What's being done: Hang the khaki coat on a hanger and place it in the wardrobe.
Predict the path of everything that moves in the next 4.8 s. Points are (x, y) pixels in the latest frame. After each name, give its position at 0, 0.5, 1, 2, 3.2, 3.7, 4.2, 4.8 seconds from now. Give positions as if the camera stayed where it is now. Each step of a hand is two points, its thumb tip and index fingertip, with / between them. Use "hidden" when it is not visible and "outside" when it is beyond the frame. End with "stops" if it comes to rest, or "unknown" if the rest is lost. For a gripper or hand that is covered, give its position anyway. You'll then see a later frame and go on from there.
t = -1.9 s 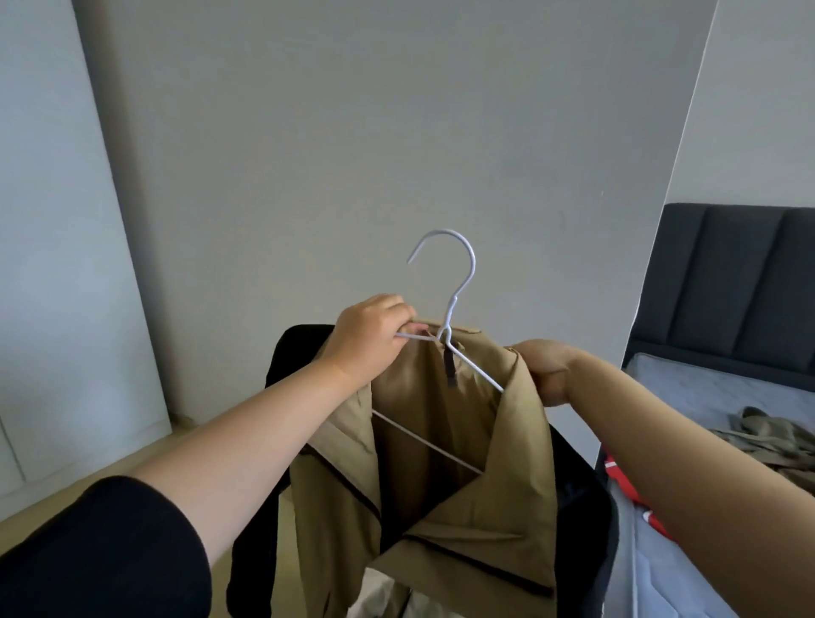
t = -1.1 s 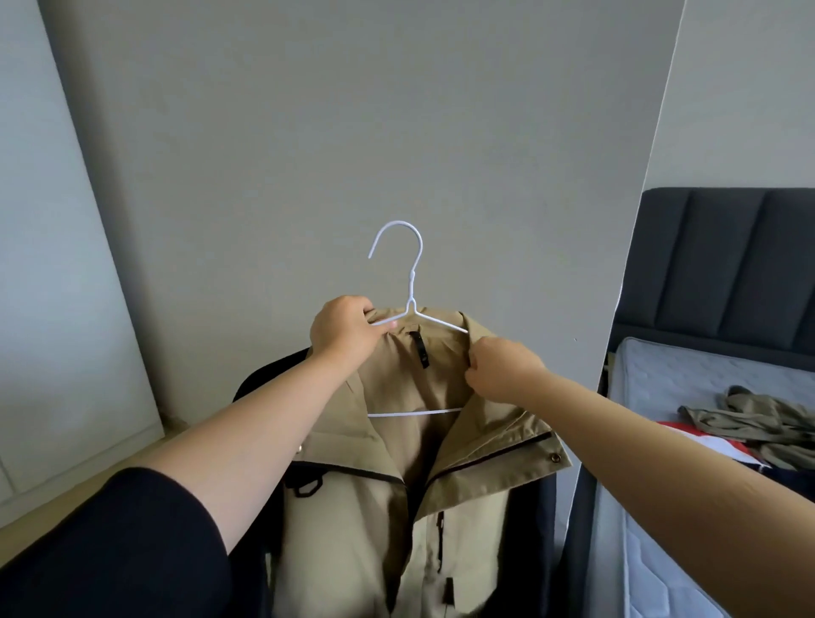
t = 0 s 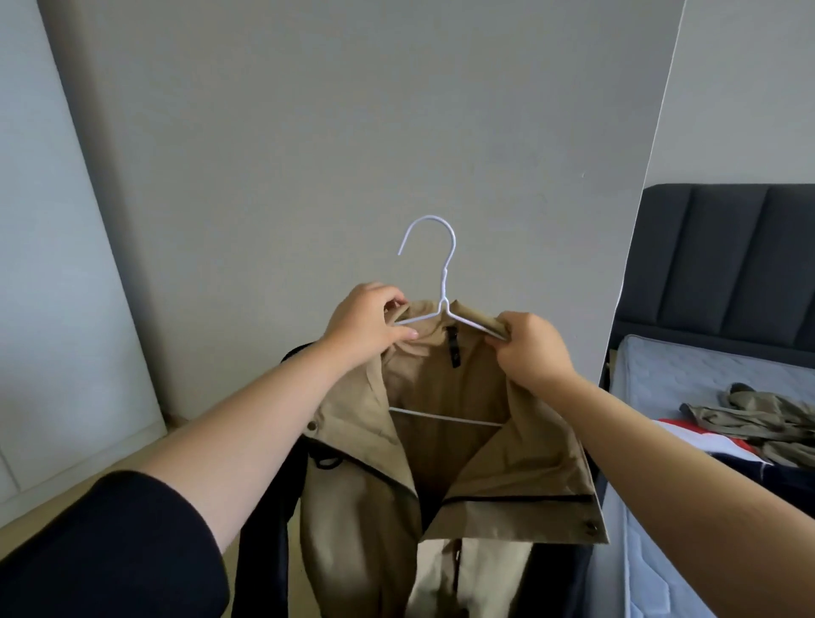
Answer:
khaki and black coat: (427, 491) (470, 473) (666, 465) outside outside outside outside outside
white wire hanger: (443, 307) (488, 279) outside (799, 507) (790, 543) stops
left hand: (414, 329)/(402, 312) (405, 315)/(387, 323) (587, 136)/(567, 154) (713, 578)/(701, 520) outside outside outside outside
right hand: (493, 336)/(502, 345) (559, 318)/(551, 312) outside outside outside outside outside outside

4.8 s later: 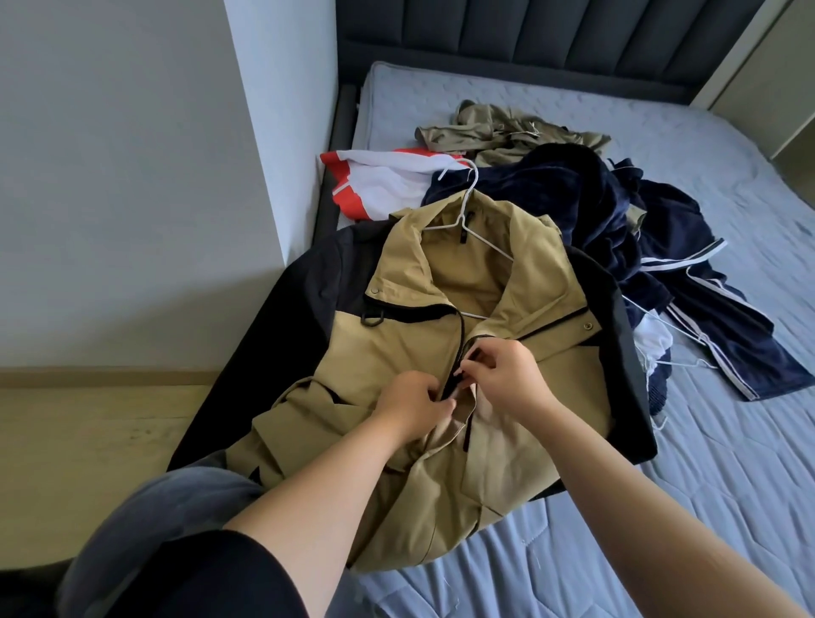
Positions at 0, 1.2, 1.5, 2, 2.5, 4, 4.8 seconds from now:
khaki and black coat: (433, 382) (439, 392) (441, 397) (433, 401) (428, 400) (415, 388) (423, 383)
left hand: (451, 397)/(430, 410) (442, 362)/(431, 371) (434, 361)/(420, 370) (434, 312)/(431, 311) (421, 327)/(407, 345) (386, 331)/(388, 347) (360, 314)/(369, 323)
right hand: (466, 364)/(465, 375) (459, 302)/(455, 316) (482, 274)/(479, 292) (448, 274)/(444, 293) (453, 268)/(452, 286) (508, 253)/(514, 247) (510, 260)/(512, 251)

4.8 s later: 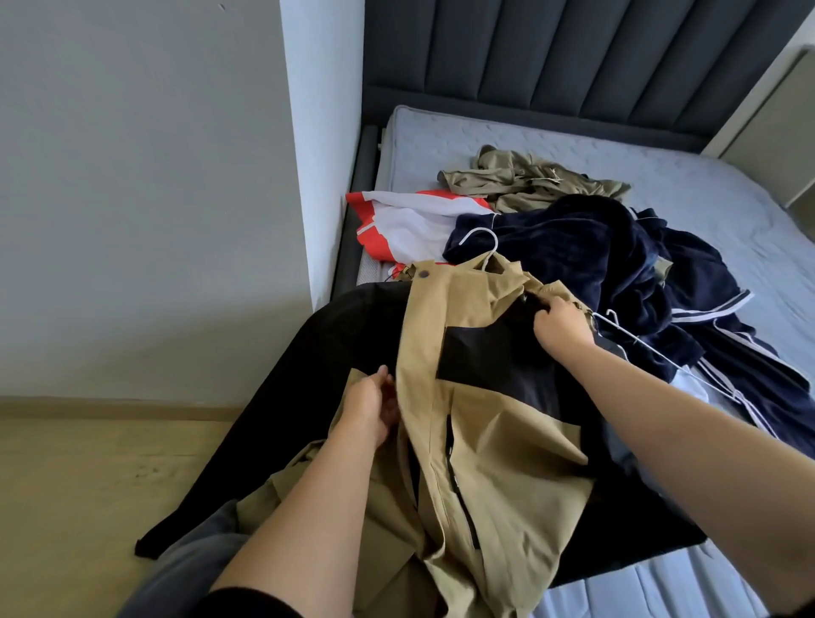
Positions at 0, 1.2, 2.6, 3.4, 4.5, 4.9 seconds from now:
white wire hanger: (488, 259) (409, 214) hidden hidden hidden hidden
left hand: (389, 365)/(399, 375) (371, 335)/(368, 317) unknown
right hand: (542, 312)/(543, 302) (452, 223)/(476, 257) unknown

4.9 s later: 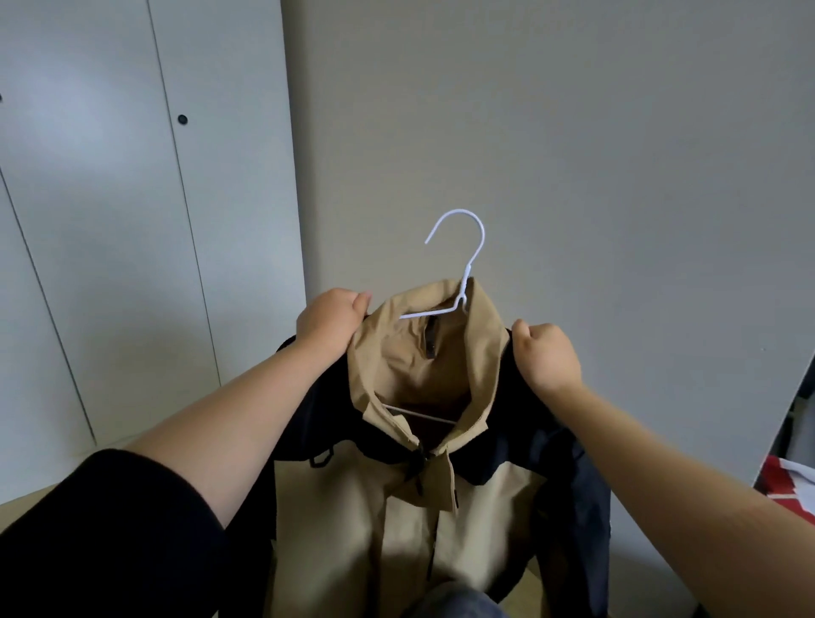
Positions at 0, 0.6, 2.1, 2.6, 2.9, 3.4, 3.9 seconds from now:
khaki and black coat: (420, 478) (438, 464) (443, 363) (409, 198) (290, 182) outside outside
white wire hanger: (461, 301) (434, 280) (445, 275) (375, 136) (231, 112) outside outside
left hand: (362, 286)/(355, 321) (370, 278)/(363, 306) (416, 288)/(406, 288) (375, 132)/(387, 123) (226, 90)/(234, 92) outside outside
right hand: (522, 327)/(533, 348) (521, 297)/(517, 319) (479, 290)/(476, 294) (409, 188)/(394, 186) (253, 158)/(253, 154) (66, 123)/(68, 134) outside

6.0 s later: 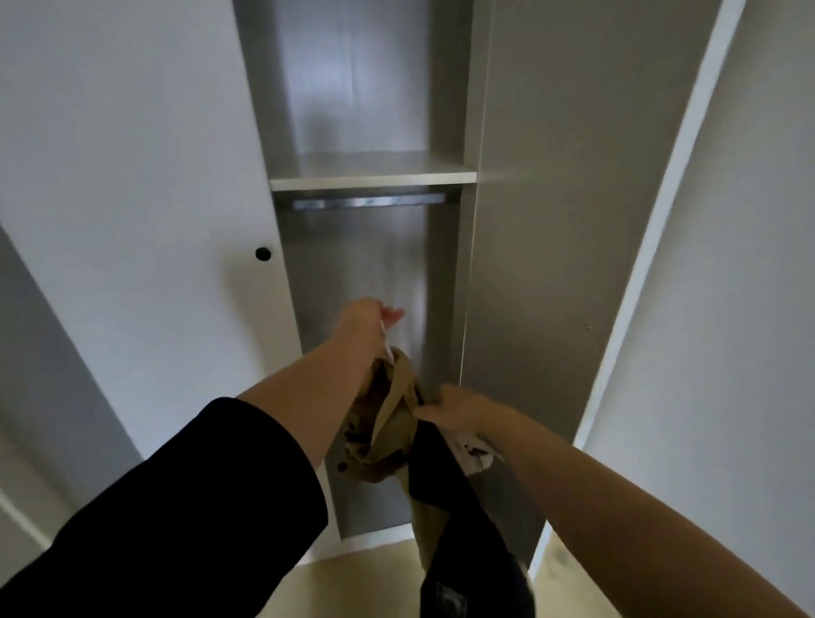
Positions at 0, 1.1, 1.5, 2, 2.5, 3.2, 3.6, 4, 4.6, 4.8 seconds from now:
khaki and black coat: (439, 478) (366, 411) (326, 509) (152, 614) outside (199, 446) (232, 373) (187, 331) (178, 345) (182, 343)
white wire hanger: (388, 347) (356, 306) (317, 356) (173, 396) (168, 375) (263, 290) (229, 244) hidden hidden hidden
white wardrobe door with black knob: (159, 255) (147, 280) (73, 359) outside outside outside stops
left hand: (378, 315)/(385, 304) (273, 350)/(275, 354) (157, 445)/(158, 444) outside outside (190, 360)/(167, 376) (186, 294)/(179, 307) (161, 261)/(155, 270) (163, 297)/(161, 305) (157, 302)/(162, 298)
right hand: (410, 411)/(424, 422) (365, 340)/(361, 348) (322, 411)/(317, 427) (157, 464)/(144, 490) (85, 453)/(83, 465) (208, 328)/(209, 340) (222, 299)/(228, 315) (201, 259)/(209, 272) (206, 289)/(207, 299) (216, 290)/(212, 295)

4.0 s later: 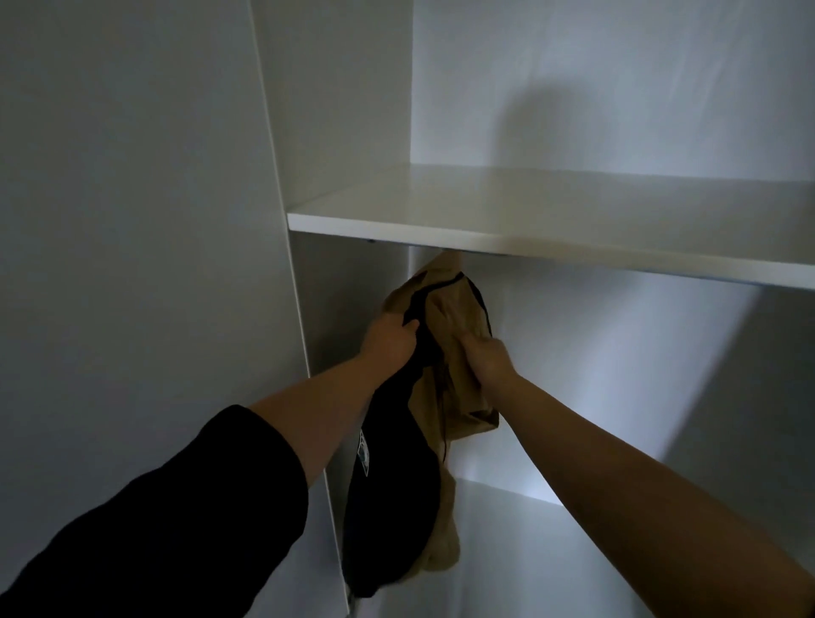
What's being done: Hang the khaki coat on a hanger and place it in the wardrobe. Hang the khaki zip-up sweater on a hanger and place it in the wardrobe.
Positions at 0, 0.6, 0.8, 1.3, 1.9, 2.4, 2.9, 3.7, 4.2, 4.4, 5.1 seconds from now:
khaki and black coat: (414, 420) (392, 419) (399, 423) (435, 481) outside outside hidden hidden hidden hidden hidden
left hand: (410, 320)/(405, 338) (392, 353)/(385, 360) (387, 362)/(390, 354) (478, 414)/(475, 361) unknown
right hand: (458, 328)/(458, 341) (444, 358)/(441, 371) (459, 368)/(457, 379) (541, 420)/(541, 399) unknown

